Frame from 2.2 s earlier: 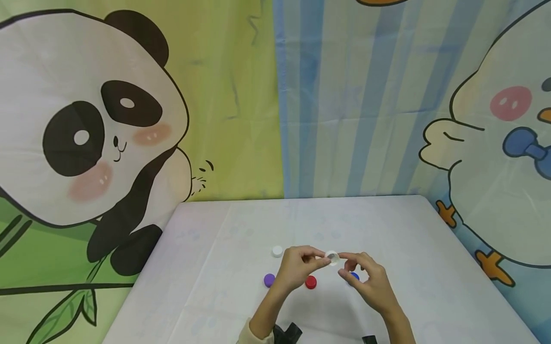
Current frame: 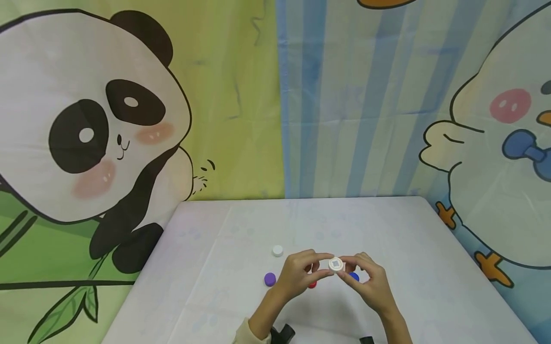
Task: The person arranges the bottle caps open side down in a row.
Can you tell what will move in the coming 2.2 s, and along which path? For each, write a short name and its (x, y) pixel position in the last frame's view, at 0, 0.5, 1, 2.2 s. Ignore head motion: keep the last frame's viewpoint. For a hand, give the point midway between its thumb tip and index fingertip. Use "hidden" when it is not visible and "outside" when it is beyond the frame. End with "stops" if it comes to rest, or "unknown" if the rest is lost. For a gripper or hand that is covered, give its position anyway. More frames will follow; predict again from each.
white bottle cap with printed top: (336, 264) (336, 263) (343, 250) hidden
left hand: (332, 267) (332, 267) (341, 252) unknown
right hand: (337, 269) (337, 268) (347, 254) unknown

